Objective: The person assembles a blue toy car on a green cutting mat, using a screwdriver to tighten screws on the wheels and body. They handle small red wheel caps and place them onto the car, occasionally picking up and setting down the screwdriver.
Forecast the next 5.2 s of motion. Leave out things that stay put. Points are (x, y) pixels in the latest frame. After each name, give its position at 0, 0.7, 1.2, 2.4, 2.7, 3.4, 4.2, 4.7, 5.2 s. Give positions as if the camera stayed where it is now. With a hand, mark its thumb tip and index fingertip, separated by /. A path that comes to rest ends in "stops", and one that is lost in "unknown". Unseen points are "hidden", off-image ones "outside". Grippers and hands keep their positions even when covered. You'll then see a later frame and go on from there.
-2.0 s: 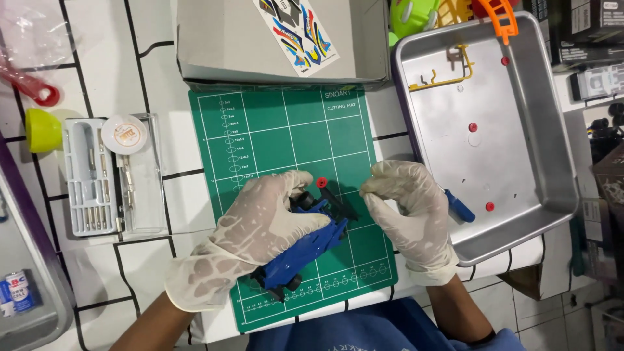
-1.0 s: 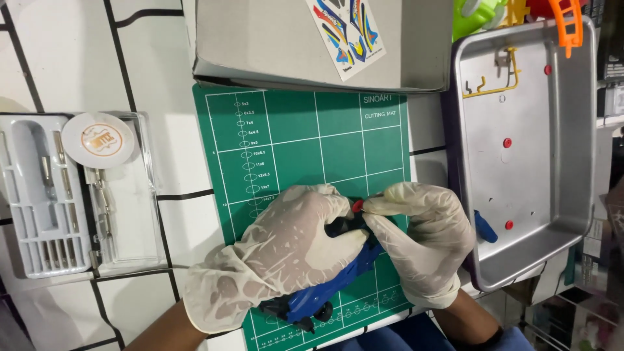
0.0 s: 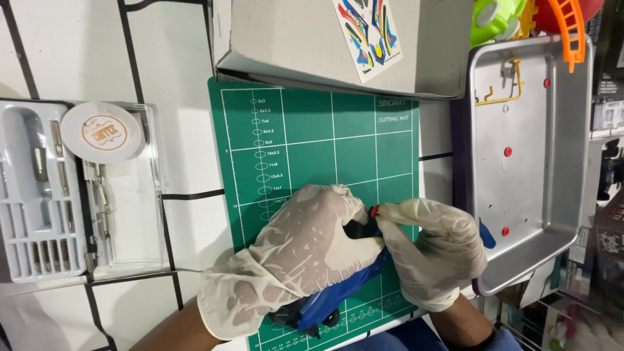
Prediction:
small red wheel cap: (374, 212) (371, 208) (372, 209) (371, 212) (369, 213) (362, 215) (370, 213) (365, 222) (379, 208)
left hand: (377, 241)/(351, 242) (377, 242)/(338, 241) (378, 244)/(336, 241) (376, 244)/(336, 243) (376, 242)/(345, 242) (377, 240)/(346, 242) (375, 240)/(345, 246) (376, 239)/(350, 245) (405, 249)/(376, 236)
right hand: (379, 215)/(408, 207) (380, 211)/(406, 206) (378, 204)/(394, 202) (383, 215)/(412, 188) (380, 214)/(406, 191) (374, 220)/(384, 184) (382, 242)/(397, 190) (374, 225)/(386, 200) (534, 217)/(525, 210)

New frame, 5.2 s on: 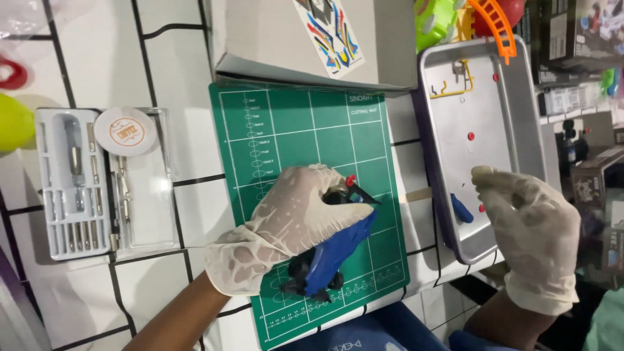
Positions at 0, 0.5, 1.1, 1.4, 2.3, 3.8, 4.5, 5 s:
blue toy car: (330, 249) (349, 241) (328, 247) (323, 247) (320, 252) (313, 264) (316, 264) (312, 270)
blue-handled screwdriver: (459, 207) (478, 200) (440, 208) (421, 217) (400, 221) (390, 211) (377, 204) (389, 202)
small red wheel cap: (350, 180) (352, 179) (348, 188) (344, 191) (344, 195) (340, 193) (340, 192) (335, 199)
left hand: (373, 209)/(352, 207) (368, 212)/(375, 179) (353, 197)/(366, 175) (338, 201)/(361, 183) (336, 200)/(339, 187) (344, 220)/(334, 208) (324, 197)/(317, 212) (339, 216)/(315, 231)
right hand: (485, 182)/(478, 177) (484, 213)/(489, 215) (427, 215)/(430, 186) (403, 215)/(408, 216) (380, 217)/(384, 189) (378, 231)/(373, 189) (398, 210)/(383, 191) (388, 206)/(380, 186)

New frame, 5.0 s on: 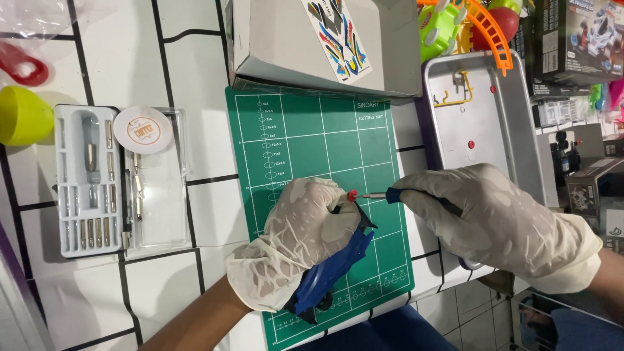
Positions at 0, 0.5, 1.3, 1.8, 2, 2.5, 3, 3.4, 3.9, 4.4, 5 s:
blue-handled screwdriver: (408, 197) (390, 202) (387, 202) (401, 192) (407, 203) (423, 205) (415, 209) (399, 209) (402, 207) (404, 208) (410, 202)
left hand: (356, 212)/(333, 227) (354, 224)/(328, 221) (349, 213)/(326, 224) (355, 211)/(324, 220) (355, 211)/(323, 223) (364, 213)/(326, 223) (357, 207)/(335, 226) (358, 206)/(331, 224) (354, 207)/(331, 224) (360, 210)/(331, 221) (355, 218)/(330, 224)
right hand: (406, 201)/(397, 182) (405, 210)/(390, 184) (402, 201)/(388, 186) (399, 192)/(396, 195) (401, 210)/(400, 210) (420, 217)/(390, 192) (419, 220)/(407, 192) (439, 214)/(401, 196) (413, 217)/(400, 191) stops

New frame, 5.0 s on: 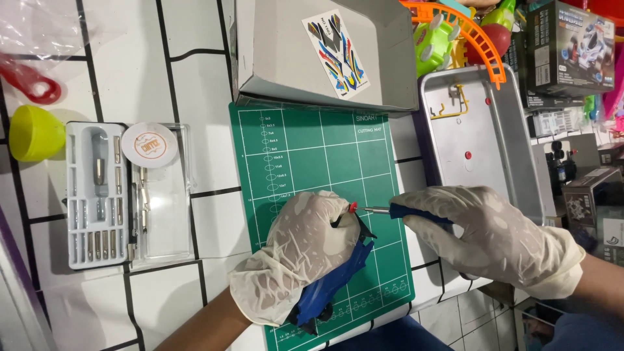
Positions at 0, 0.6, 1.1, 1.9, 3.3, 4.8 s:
blue-handled screwdriver: (408, 213) (378, 213) (390, 209) (395, 211) (383, 210) (394, 212)
left hand: (354, 228)/(329, 235) (348, 220)/(328, 238) (342, 221)/(328, 234) (344, 228)/(324, 231) (352, 222)/(326, 237) (346, 222)/(324, 238)
right hand: (409, 226)/(397, 199) (420, 212)/(398, 204) (390, 220)/(396, 219) (389, 219)/(401, 227) (426, 284)/(389, 206) (384, 219)/(377, 213)

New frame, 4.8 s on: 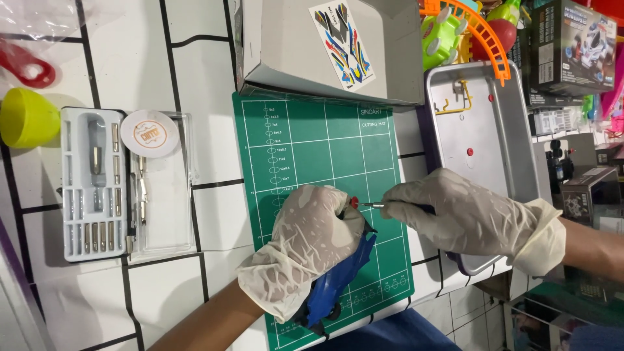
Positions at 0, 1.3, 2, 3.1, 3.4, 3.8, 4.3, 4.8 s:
blue toy car: (336, 272) (338, 275) (336, 273) (347, 266) (366, 265) (385, 249) (377, 270) (386, 286)
blue-handled screwdriver: (398, 206) (386, 206) (380, 205) (502, 189) (454, 200) stops
small red wheel cap: (354, 202) (355, 202) (353, 201) (373, 199) (386, 201) (401, 190) (376, 212) (386, 232)
left hand: (351, 215)/(330, 231) (352, 215)/(331, 233) (355, 219)/(338, 232) (362, 201)/(352, 225) (395, 218)/(385, 193) (390, 257)/(376, 193) (393, 290)/(356, 238) (418, 240)/(413, 197)
right hand: (390, 212)/(382, 207) (386, 195)/(391, 229) (394, 216)/(377, 194) (497, 197)/(493, 173) (471, 222)/(469, 184) (501, 225)/(497, 207) (497, 222)/(496, 213) (451, 276)/(451, 267)

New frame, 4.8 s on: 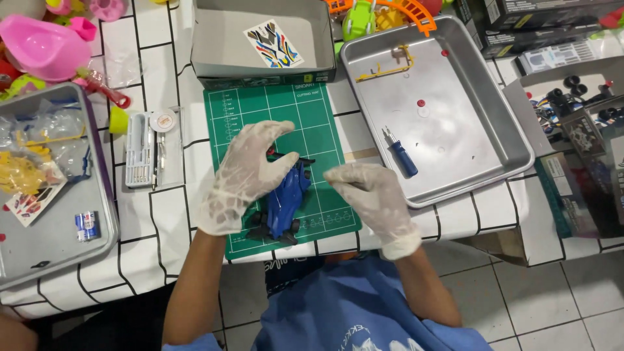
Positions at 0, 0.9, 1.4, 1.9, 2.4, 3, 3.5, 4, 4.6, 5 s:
blue toy car: (283, 197) (284, 193) (283, 187) (297, 180) (291, 195) (285, 194) (279, 194) (280, 198) (282, 201) (276, 193)
small red wheel cap: (271, 153) hidden hidden (282, 138) hidden hidden hidden hidden hidden hidden
small red wheel cap: hidden (309, 153) (311, 152) (326, 146) (315, 159) (313, 158) (309, 158) (301, 153) stops
left hand: (300, 160)/(295, 129) (306, 172)/(306, 156) (308, 169)/(306, 147) (298, 145)/(299, 116) (302, 173)/(297, 149) (304, 168)/(299, 159) (299, 167)/(303, 158) (299, 168)/(304, 159) (300, 169)/(306, 160) (291, 166)/(297, 161)
right hand: (335, 188)/(327, 176) (308, 159)/(312, 147) (329, 164)/(332, 146) (480, 155)/(475, 140) (480, 150)/(476, 145) (325, 153)/(324, 147) (310, 158)/(313, 149) (302, 154)/(302, 148) stops

